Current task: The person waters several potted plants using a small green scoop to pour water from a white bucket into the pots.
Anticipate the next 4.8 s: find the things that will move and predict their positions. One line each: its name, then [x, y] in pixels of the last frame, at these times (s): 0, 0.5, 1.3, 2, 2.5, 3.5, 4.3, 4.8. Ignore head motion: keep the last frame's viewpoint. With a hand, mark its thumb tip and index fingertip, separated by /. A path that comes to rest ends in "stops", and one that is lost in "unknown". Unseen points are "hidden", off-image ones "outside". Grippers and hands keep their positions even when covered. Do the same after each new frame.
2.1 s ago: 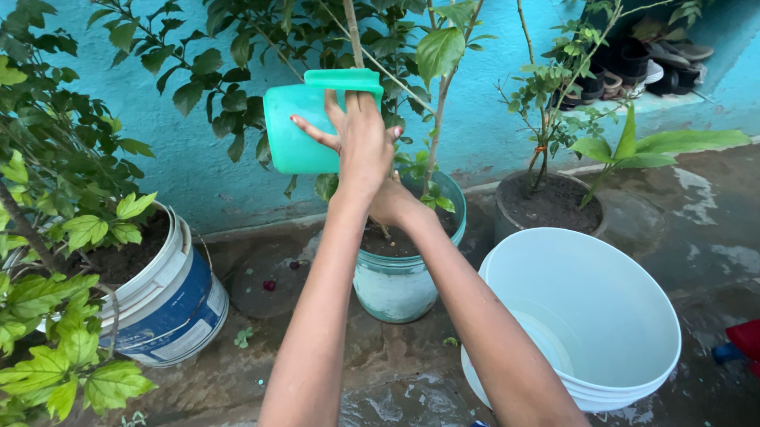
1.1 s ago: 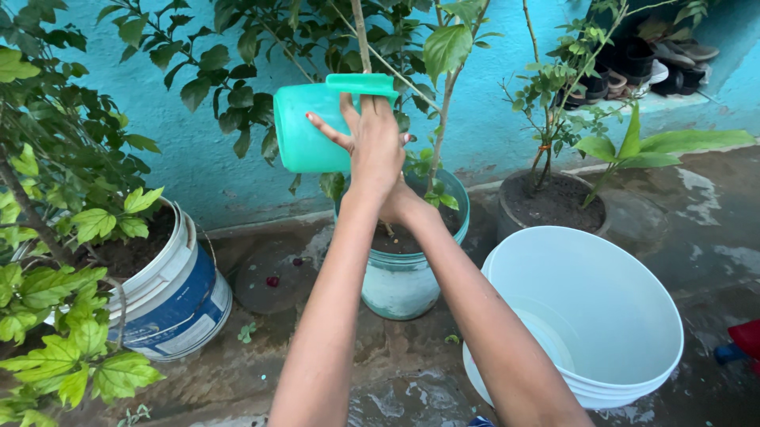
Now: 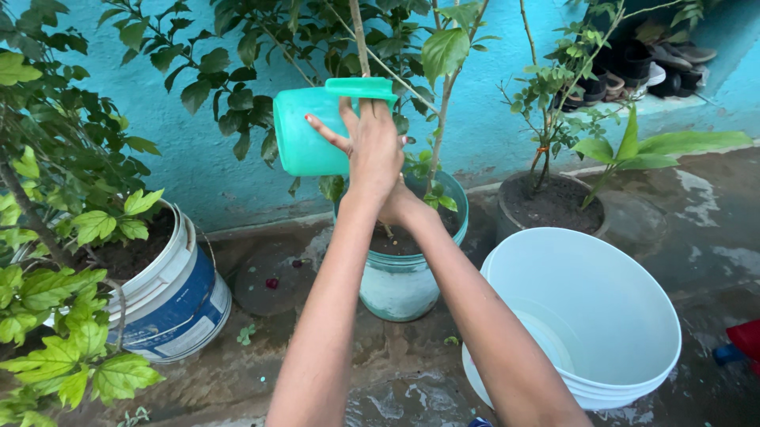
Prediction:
green plastic scoop mug: [334, 127] [331, 116] [380, 244] [519, 241] [536, 311] [530, 328] [514, 342] [526, 321]
left hand: [405, 144]/[374, 94] [389, 113]/[339, 74] [373, 216]/[388, 199] [488, 233]/[504, 205] [512, 276]/[515, 263] [520, 285]/[526, 271] outside outside
right hand: [356, 205]/[357, 166] [398, 173]/[397, 164] [445, 226]/[431, 146] [541, 220]/[549, 200] [535, 291]/[540, 283] [514, 342]/[514, 325] [514, 333]/[510, 329] [549, 307]/[549, 302]

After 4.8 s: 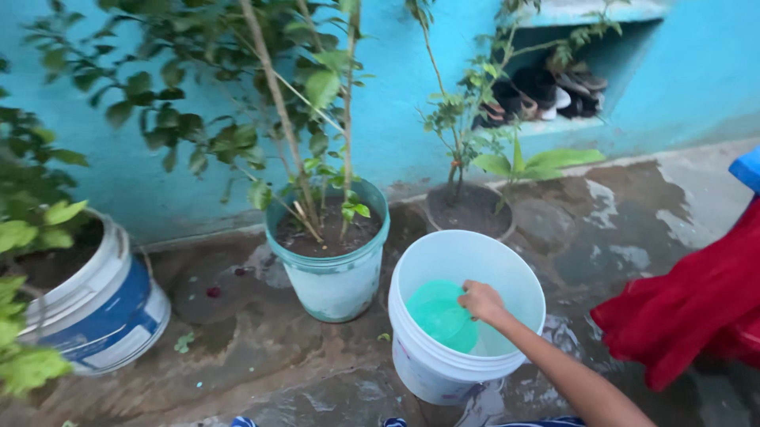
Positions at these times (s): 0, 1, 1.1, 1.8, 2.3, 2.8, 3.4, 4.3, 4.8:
green plastic scoop mug: [442, 316] [442, 221] [426, 231] [304, 246] [257, 208] [242, 198] [230, 179] [241, 188] [253, 199]
left hand: [533, 396]/[532, 339] outside/[350, 408] outside/[343, 416] [315, 232]/[278, 249] [235, 205]/[208, 188] [226, 196]/[217, 173] [192, 157]/[229, 179] [209, 159]/[199, 145] [217, 160]/[214, 149]
right hand: [461, 301]/[463, 297] [484, 213]/[483, 216] [465, 214]/[464, 216] [333, 247]/[337, 248] [265, 219]/[283, 214] [260, 221]/[255, 202] [218, 193]/[217, 174] [320, 191]/[317, 187] [293, 171]/[287, 171]

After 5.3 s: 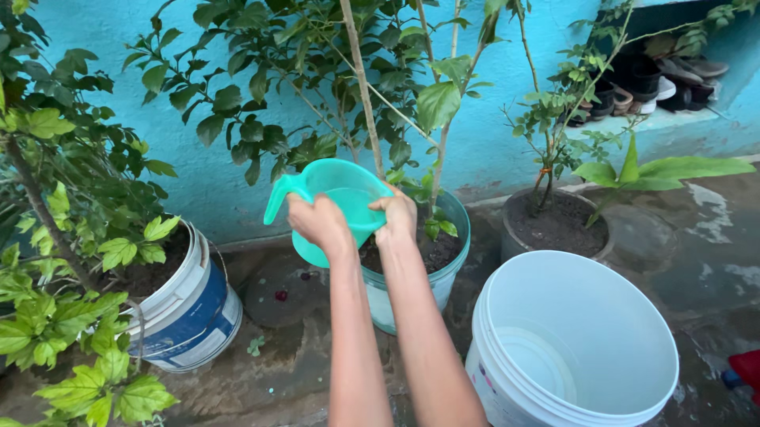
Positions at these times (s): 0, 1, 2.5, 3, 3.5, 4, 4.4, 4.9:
green plastic scoop mug: [337, 211] [337, 218] [340, 205] [342, 199] [344, 195] stops
left hand: [319, 200]/[316, 197] [316, 200]/[319, 200] [333, 184]/[324, 184] [344, 173]/[329, 173] [353, 167]/[336, 164] [354, 164]/[332, 157] [358, 162]/[330, 157] [366, 160]/[334, 155]
right hand: [375, 205]/[378, 182] [384, 246]/[385, 224] [385, 237]/[385, 206] [400, 243]/[383, 208] [395, 226]/[393, 221] [399, 221]/[399, 221] [406, 220]/[404, 221] [406, 219]/[400, 217]

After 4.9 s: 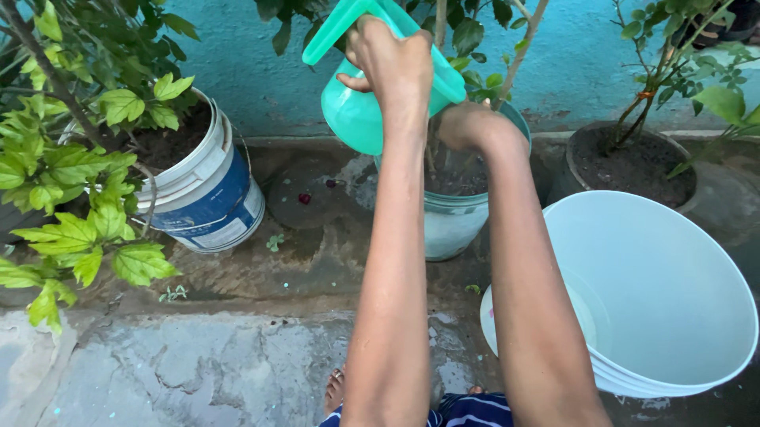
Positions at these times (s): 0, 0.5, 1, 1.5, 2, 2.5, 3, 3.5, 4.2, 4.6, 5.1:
green plastic scoop mug: [388, 78] [392, 79] [392, 75] [393, 72] [393, 71] [394, 59] [396, 51] [400, 57] [415, 44] [399, 72] [414, 58]
left hand: [424, 37]/[384, 25] [428, 36]/[386, 25] [437, 30]/[393, 23] [440, 27]/[398, 22] [437, 28]/[395, 16] [444, 11]/outside outside [435, 21]/[400, 4] [393, 25]/[381, 19] [431, 4]/outside [425, 105]/[427, 91]
right hand: [455, 126]/[447, 126] [458, 128]/[451, 127] [459, 125]/[454, 127] [459, 125]/[456, 129] [459, 124]/[455, 130] [467, 119]/[461, 121] [473, 103]/[457, 94] [467, 118]/[461, 114] [468, 51]/[458, 61] [455, 77]/[452, 85] [468, 66]/[460, 73]

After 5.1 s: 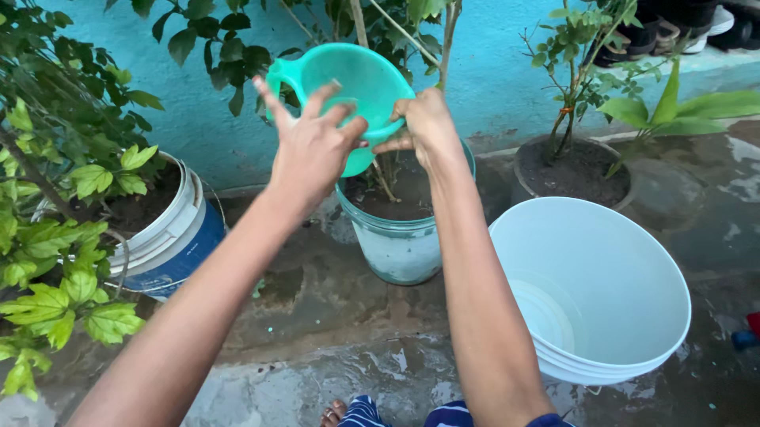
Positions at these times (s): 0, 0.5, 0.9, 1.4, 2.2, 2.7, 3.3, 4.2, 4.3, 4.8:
green plastic scoop mug: [348, 104] [345, 109] [322, 109] [343, 126] [346, 128] [326, 102] [336, 93] [321, 106] [320, 107] [315, 108]
left hand: [359, 143]/[359, 132] [348, 146]/[353, 138] [318, 132]/[328, 122] [345, 160]/[337, 125] [312, 90]/[307, 71] [267, 51]/[268, 49] [282, 30]/[286, 28] [276, 37]/[281, 36] [275, 37]/[280, 36] [280, 41]/[285, 40]
right hand: [395, 105]/[390, 112] [389, 105]/[386, 114] [402, 120]/[402, 121] [387, 120]/[383, 123] [393, 117]/[388, 106] [393, 136]/[398, 135] [394, 209]/[393, 182] [395, 204]/[388, 182] [395, 206]/[388, 182] [389, 206]/[382, 181]

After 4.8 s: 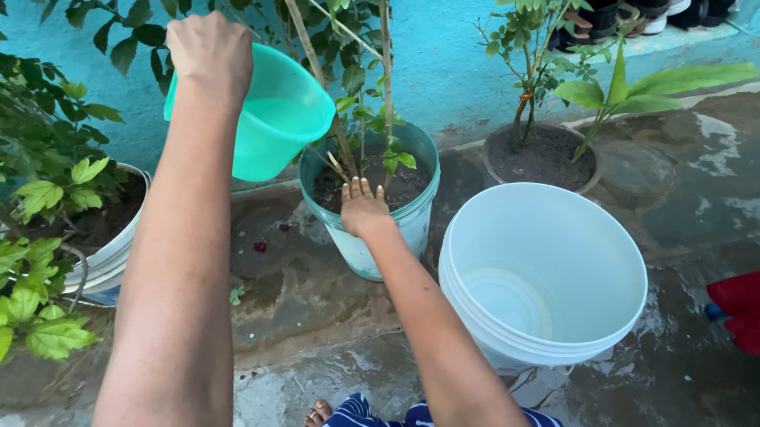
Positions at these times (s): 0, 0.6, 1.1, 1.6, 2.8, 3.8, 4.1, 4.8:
green plastic scoop mug: [268, 114] [271, 113] [274, 118] [272, 117] [294, 109] [290, 107] [292, 107] [290, 124]
left hand: [225, 49]/[231, 48] [247, 43]/[243, 42] [237, 55]/[241, 52] [231, 50]/[238, 47] [259, 43]/[267, 39] [259, 33]/[264, 29] [257, 34]/[264, 29] [232, 82]/[233, 77]
right hand: [355, 206]/[348, 182] [343, 215]/[352, 177] [352, 201]/[352, 172] [352, 198]/[352, 172] [351, 197]/[349, 171] [352, 197]/[350, 171] [351, 185]/[354, 170] [371, 144]/[365, 144]

